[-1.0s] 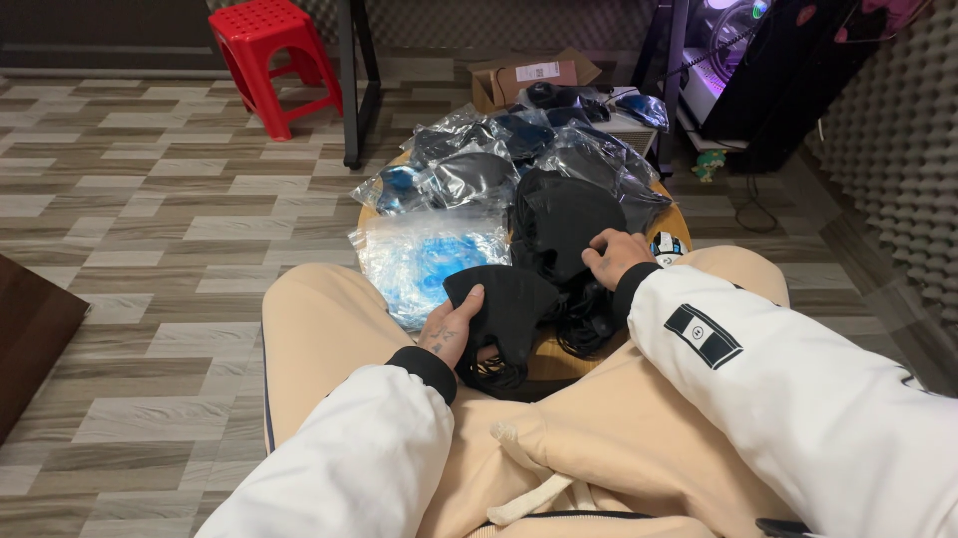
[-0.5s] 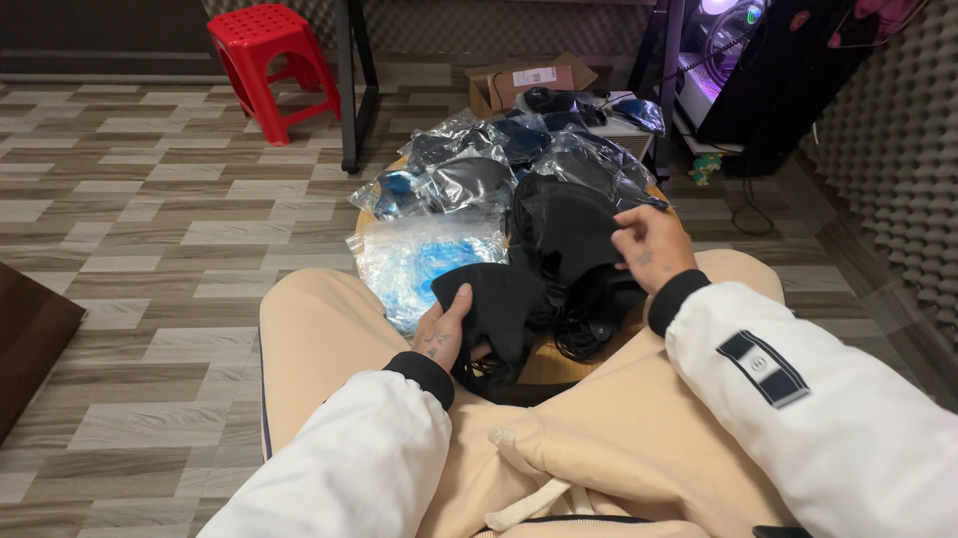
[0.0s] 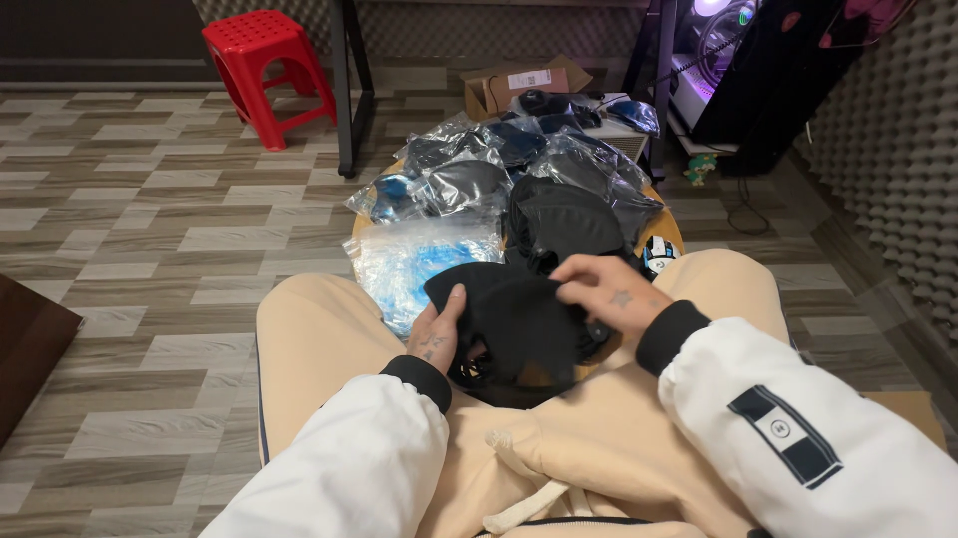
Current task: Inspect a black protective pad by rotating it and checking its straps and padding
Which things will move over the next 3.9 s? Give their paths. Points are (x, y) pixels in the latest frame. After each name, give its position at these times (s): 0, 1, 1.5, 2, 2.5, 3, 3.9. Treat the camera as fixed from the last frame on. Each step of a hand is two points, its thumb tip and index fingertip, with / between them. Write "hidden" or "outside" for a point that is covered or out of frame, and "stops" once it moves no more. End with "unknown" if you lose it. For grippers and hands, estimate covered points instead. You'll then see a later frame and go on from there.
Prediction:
stack of black fabric pads with straps: (479, 317) (496, 333) (500, 334) (500, 332) (493, 326) stops
black fabric pad with straps: (531, 329) (519, 322) (514, 323) (513, 321) hidden hidden hidden
left hand: (463, 289)/(446, 296) (501, 270)/(490, 291) (459, 262)/(494, 258) (499, 275)/(498, 289) (478, 293)/(450, 302) (481, 293)/(452, 300) (461, 290)/(443, 299)
right hand: (559, 295)/(549, 285) (540, 291)/(545, 289) (535, 288)/(527, 310) (533, 281)/(531, 298) (560, 261)/(562, 248) (556, 278)/(560, 258) (598, 233)/(599, 214)

